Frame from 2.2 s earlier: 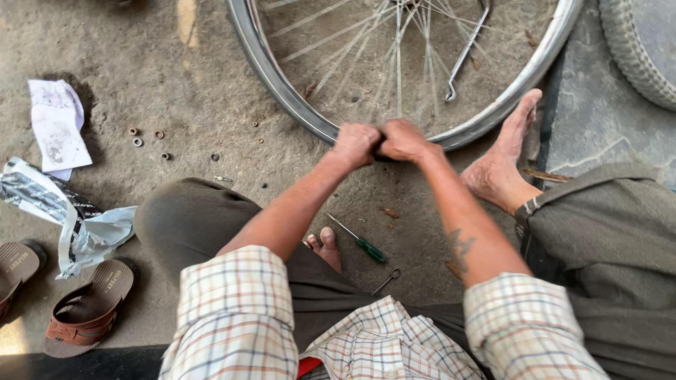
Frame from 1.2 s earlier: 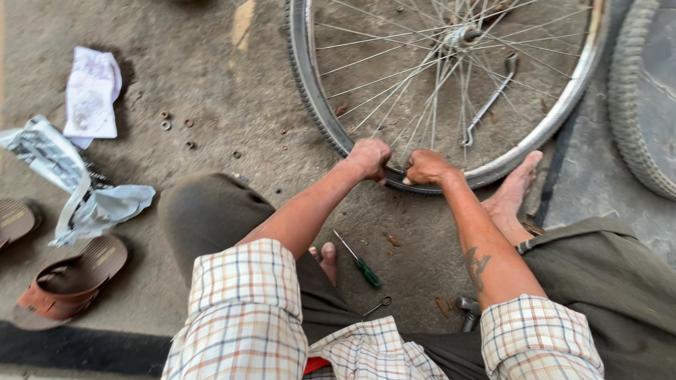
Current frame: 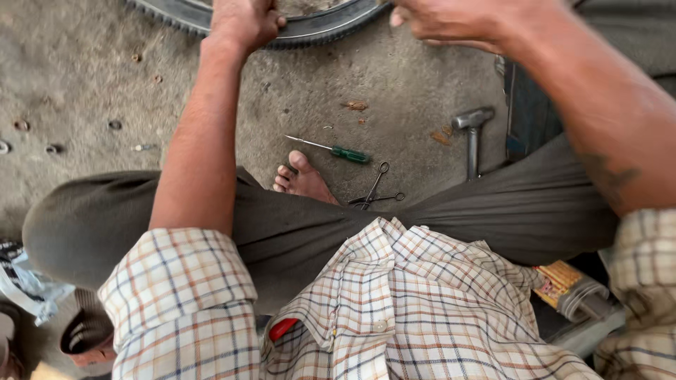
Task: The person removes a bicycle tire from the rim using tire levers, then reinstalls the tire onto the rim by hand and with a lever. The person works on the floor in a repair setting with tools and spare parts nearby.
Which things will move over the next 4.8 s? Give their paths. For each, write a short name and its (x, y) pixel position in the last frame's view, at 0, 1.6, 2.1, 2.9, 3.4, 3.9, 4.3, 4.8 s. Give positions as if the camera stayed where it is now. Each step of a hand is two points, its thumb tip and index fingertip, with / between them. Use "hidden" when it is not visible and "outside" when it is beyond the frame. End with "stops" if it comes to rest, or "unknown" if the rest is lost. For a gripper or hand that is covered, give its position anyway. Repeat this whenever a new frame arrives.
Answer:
spoked bicycle wheel with tire: (280, 16) outside stops
small can with orange label: (570, 290) (530, 238) (530, 228) (608, 282) stops
right hand: (441, 45)/(435, 36) (535, 265)/(559, 248) (530, 249)/(530, 244) outside outside outside outside outside

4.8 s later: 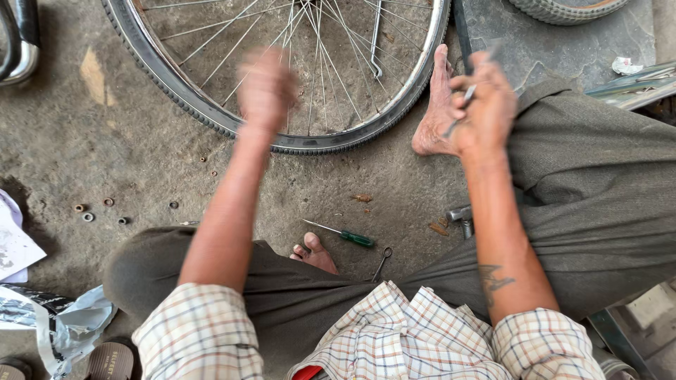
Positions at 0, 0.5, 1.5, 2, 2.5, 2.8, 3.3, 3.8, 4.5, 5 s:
spoked bicycle wheel with tire: (285, 47) (304, 55) (303, 69) (297, 71) (301, 86) (301, 80) (291, 75) (291, 73) (303, 84) (311, 82)
flat metal tire lever: (466, 98) (452, 96) (332, 134) (368, 115) (358, 128) (362, 125) (372, 120) (452, 59) (394, 115) (421, 39)
left hand: (278, 65)/(280, 61) (356, 149)/(354, 122) (331, 147)/(322, 139) (330, 150)/(328, 146) (359, 144)/(356, 140) (358, 141)/(355, 139) (354, 140)/(353, 137) (356, 139)/(355, 136) (359, 136)/(359, 134) (388, 115)/(388, 110)
right hand: (484, 67)/(478, 51) (448, 83)/(443, 75) (334, 143)/(338, 141) (363, 127)/(373, 131) (366, 134)/(374, 133) (364, 138)/(365, 132) (367, 130)/(364, 126) (419, 70)/(409, 69) (394, 118)/(393, 114) (410, 31)/(404, 24)

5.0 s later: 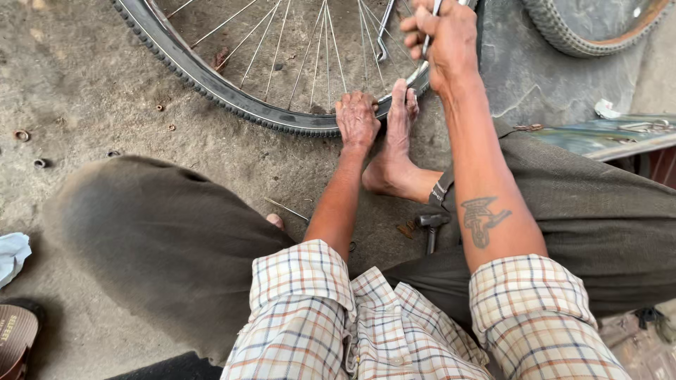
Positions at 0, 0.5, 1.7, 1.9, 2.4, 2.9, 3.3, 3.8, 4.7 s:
spoked bicycle wheel with tire: (301, 42) (306, 44) (297, 34) (295, 37) (302, 27) (322, 29) (329, 34) (336, 37) (337, 43)
flat metal tire lever: (431, 25) (354, 70) (285, 103) (275, 112) (255, 107) (253, 97) (251, 88) (249, 77) (234, 97)
left hand: (377, 100)/(378, 94) (345, 122)/(341, 103) (244, 120)/(261, 104) (227, 121)/(234, 98) (241, 133)/(242, 92) (141, 3)/outside (177, 1)/(168, 16) (177, 17)/(176, 22) (182, 28)/(175, 29)
right hand: (422, 13)/(417, 3) (338, 70)/(335, 72) (280, 125)/(277, 120) (281, 126)/(275, 121) (264, 123)/(259, 116) (271, 108)/(263, 111) (276, 110)/(280, 109) (262, 90)/(248, 72) (242, 107)/(230, 82)

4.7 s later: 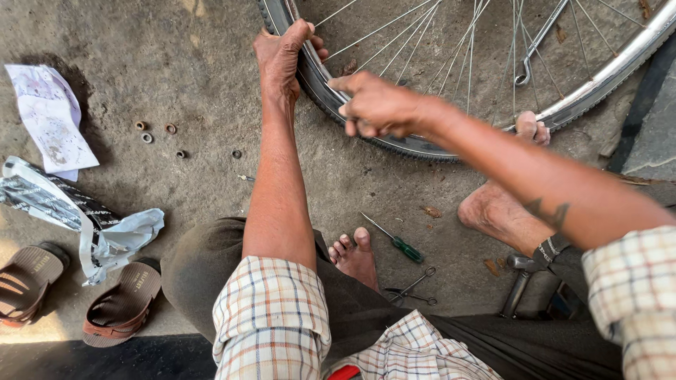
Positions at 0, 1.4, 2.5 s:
spoked bicycle wheel with tire: (465, 51) (463, 53) (474, 35)
flat metal tire lever: (343, 97) (407, 126) (403, 145)
left hand: (308, 25)/(300, 23) outside/(297, 17) outside/(307, 24)
right hand: (351, 110)/(341, 80) (420, 132)/(405, 121) (402, 163)/(398, 128)

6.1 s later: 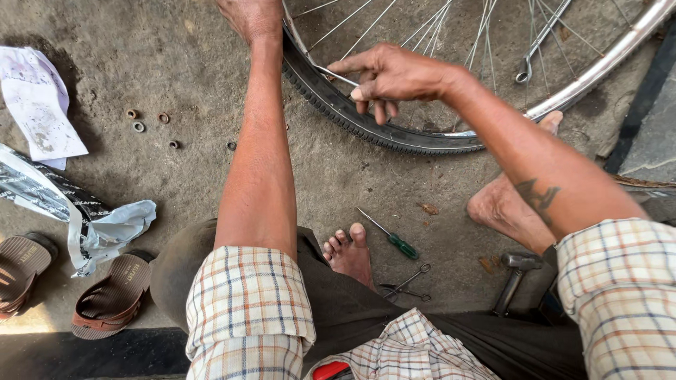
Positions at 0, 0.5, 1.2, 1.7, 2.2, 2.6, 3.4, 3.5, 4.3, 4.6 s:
spoked bicycle wheel with tire: hidden hidden (449, 40) (457, 48) (458, 48) (456, 43) (416, 17) (418, 23) (455, 44) (455, 45)
flat metal tire lever: (344, 80) (356, 87) (364, 90) (370, 91) (381, 95) (355, 117) (326, 108) (321, 117) (369, 78) (368, 77)
right hand: (356, 92)/(332, 63) (349, 92)/(329, 68) (268, 122)/(315, 73) (381, 105)/(368, 88) (393, 97)/(375, 96) (375, 138)/(361, 110) (345, 152)/(336, 102) (334, 147)/(332, 109) (379, 80)/(355, 75) (381, 82)/(358, 79)

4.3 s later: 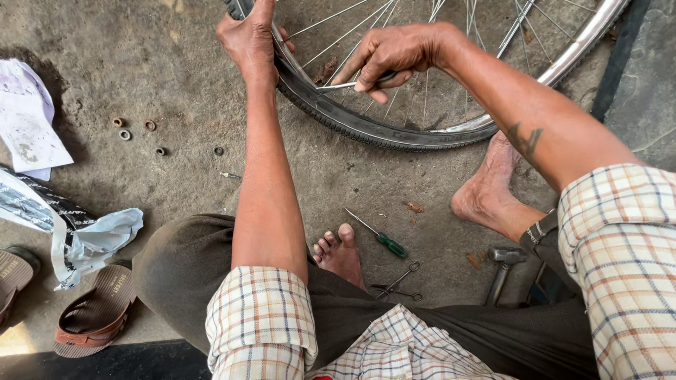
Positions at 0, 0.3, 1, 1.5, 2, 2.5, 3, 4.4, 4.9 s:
spoked bicycle wheel with tire: (431, 51) (431, 51) (434, 40) (407, 45) (428, 34) (437, 49) (442, 54) (412, 18) outside
flat metal tire lever: (351, 84) (350, 84) (320, 105) (308, 94) (302, 76) (356, 90) (357, 89) (307, 66) (306, 80)
left hand: outside/(265, 14) outside/(267, 19) outside/(270, 11) (290, 22)/(294, 52) outside/(277, 9) (279, 1)/(279, 27) (285, 7)/(285, 32) outside/(294, 14) outside/(288, 20)
right hand: (361, 86)/(338, 83) (363, 87)/(340, 86) (327, 128)/(323, 92) (299, 144)/(325, 91) (315, 120)/(322, 70) (371, 91)/(353, 86) (367, 86)/(353, 87) (307, 111)/(321, 61) (325, 133)/(325, 76)

